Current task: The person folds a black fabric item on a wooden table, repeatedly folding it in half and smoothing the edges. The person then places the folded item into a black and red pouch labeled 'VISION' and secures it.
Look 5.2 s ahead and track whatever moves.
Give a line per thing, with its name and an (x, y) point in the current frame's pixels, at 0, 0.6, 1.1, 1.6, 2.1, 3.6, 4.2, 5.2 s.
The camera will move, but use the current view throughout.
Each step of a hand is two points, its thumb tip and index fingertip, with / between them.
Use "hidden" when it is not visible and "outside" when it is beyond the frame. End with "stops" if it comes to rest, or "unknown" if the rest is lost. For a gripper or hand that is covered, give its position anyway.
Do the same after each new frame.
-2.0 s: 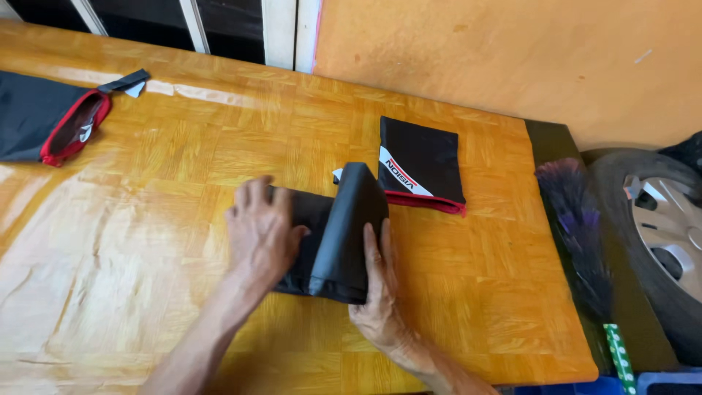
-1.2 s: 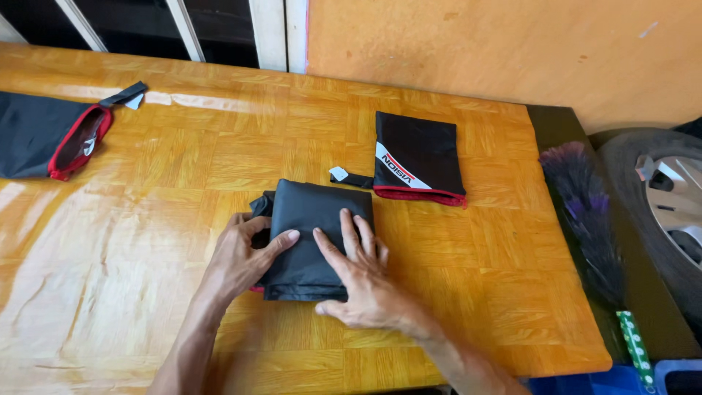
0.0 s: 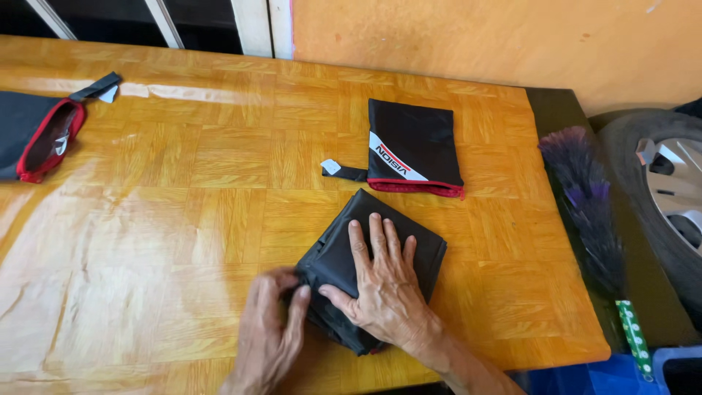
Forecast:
folded black fabric item with red patch: (371, 271) (398, 273) (454, 270) (420, 235) (408, 227) (428, 216) (398, 250) (398, 243)
left hand: (306, 294)/(296, 273) (369, 308)/(369, 289) (415, 275)/(410, 213) (400, 237)/(411, 179) (397, 230)/(407, 180) (408, 245)/(387, 181) (394, 208)/(363, 160) (396, 258)/(400, 202)
right hand: (322, 290)/(355, 222) (349, 370)/(375, 245) (475, 281)/(490, 225) (440, 224)/(471, 178) (441, 197)/(451, 198) (486, 216)/(496, 221) (435, 217)/(444, 217) (380, 239)/(400, 197)

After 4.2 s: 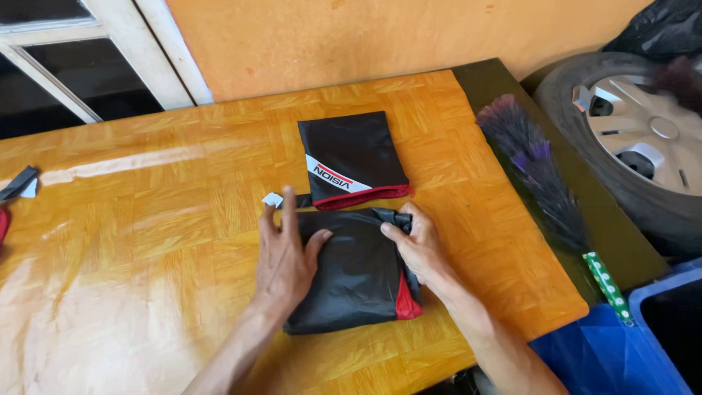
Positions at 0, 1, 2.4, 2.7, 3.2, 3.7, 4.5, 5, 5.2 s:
folded black fabric item with red patch: (351, 270) (346, 264) (348, 268) (365, 272) (374, 284) (363, 300) (346, 326) (338, 322) (348, 324)
left hand: (330, 232)/(287, 193) (351, 278)/(343, 220) (340, 243)/(324, 235) (360, 263)/(337, 242) (343, 297)/(337, 254) (302, 312)/(350, 261) (359, 283)/(335, 276) (300, 232)/(319, 240) (276, 222)/(312, 237)
right hand: (384, 224)/(393, 222) (324, 267)/(336, 218) (346, 250)/(361, 208) (363, 238)/(379, 184) (357, 298)/(401, 250) (358, 323)/(398, 266) (351, 354)/(322, 228) (318, 369)/(299, 255) (331, 284)/(348, 253)

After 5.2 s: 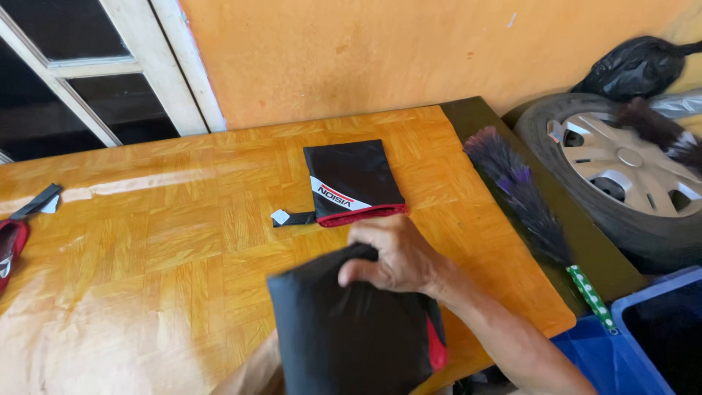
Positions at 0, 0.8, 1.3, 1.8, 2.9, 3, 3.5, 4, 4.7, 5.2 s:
folded black fabric item with red patch: (353, 324) (350, 284) (353, 284) (354, 286) (354, 274) (351, 275) (350, 273) (349, 272) (343, 272) (339, 273)
left hand: (286, 233)/(317, 249) (309, 257)/(319, 234) (329, 280)/(337, 275) (318, 331)/(338, 287) (324, 298)/(288, 254) (321, 302)/(305, 259) (342, 319)/(317, 274) (339, 321)/(328, 291) (336, 315)/(323, 280) (334, 315)/(321, 282)
right hand: (342, 278)/(355, 254) (362, 253)/(381, 233) (394, 294)/(399, 246) (393, 279)/(383, 265) (395, 288)/(386, 254) (391, 291)/(382, 262) (394, 302)/(380, 266) (397, 310)/(384, 266) (399, 271)/(401, 274) (367, 299)/(367, 275)

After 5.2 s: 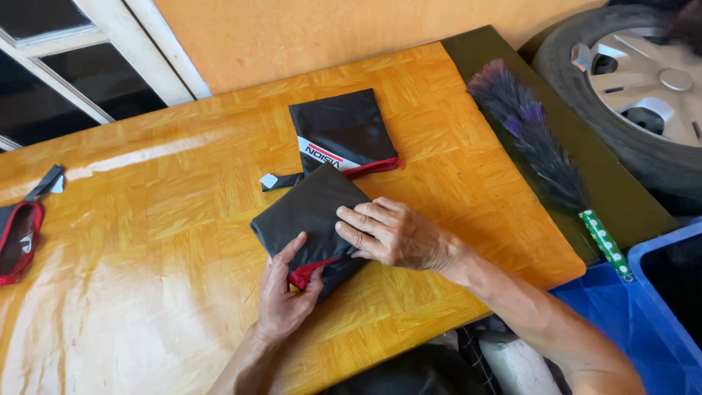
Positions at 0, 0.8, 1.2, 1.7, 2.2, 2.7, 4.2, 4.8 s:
left hand: (318, 269)/(300, 238) (318, 277)/(305, 247) (315, 275)/(302, 248) (337, 286)/(307, 248) (326, 285)/(291, 256) (305, 281)/(297, 276) (323, 273)/(292, 310) (329, 281)/(301, 311)
right hand: (344, 252)/(340, 228) (386, 210)/(386, 215) (372, 216)/(366, 212) (372, 235)/(383, 242) (368, 230)/(364, 229) (368, 231)/(360, 226) (367, 222)/(369, 221) (372, 231)/(377, 231)

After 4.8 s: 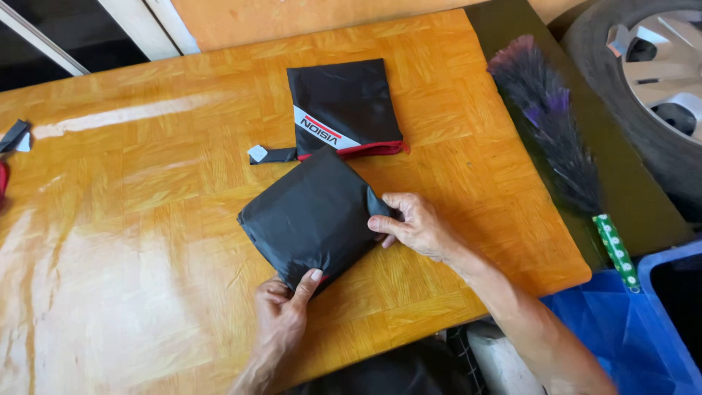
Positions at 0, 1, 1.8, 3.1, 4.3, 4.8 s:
folded black fabric item with red patch: (315, 219) (314, 222) (311, 225) (308, 230) (296, 255) (295, 254)
left hand: (318, 273)/(286, 304) (316, 273)/(289, 260) (320, 272)/(295, 253) (236, 217)/(244, 202) (280, 276)/(249, 261) (274, 296)/(256, 229)
right hand: (369, 223)/(373, 223) (367, 228)/(393, 233) (302, 210)/(316, 165) (263, 243)/(282, 177) (310, 201)/(382, 151) (312, 261)/(342, 217)

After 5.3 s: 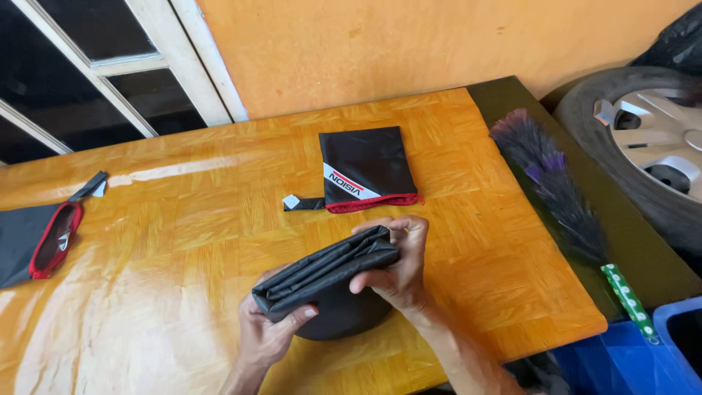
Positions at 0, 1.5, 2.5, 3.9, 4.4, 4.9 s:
folded black fabric item with red patch: (329, 282) (371, 301) (373, 296) (374, 296) (380, 300) (354, 282)
left hand: (314, 307)/(298, 272) (351, 289)/(335, 239) (363, 284)/(339, 233) (382, 314)/(348, 263) (381, 320)/(344, 262) (338, 293)/(322, 263)
right hand: (356, 289)/(391, 230) (339, 262)/(353, 243) (338, 247)/(353, 246) (331, 237)/(358, 251) (340, 242)/(375, 246) (402, 271)/(383, 232)

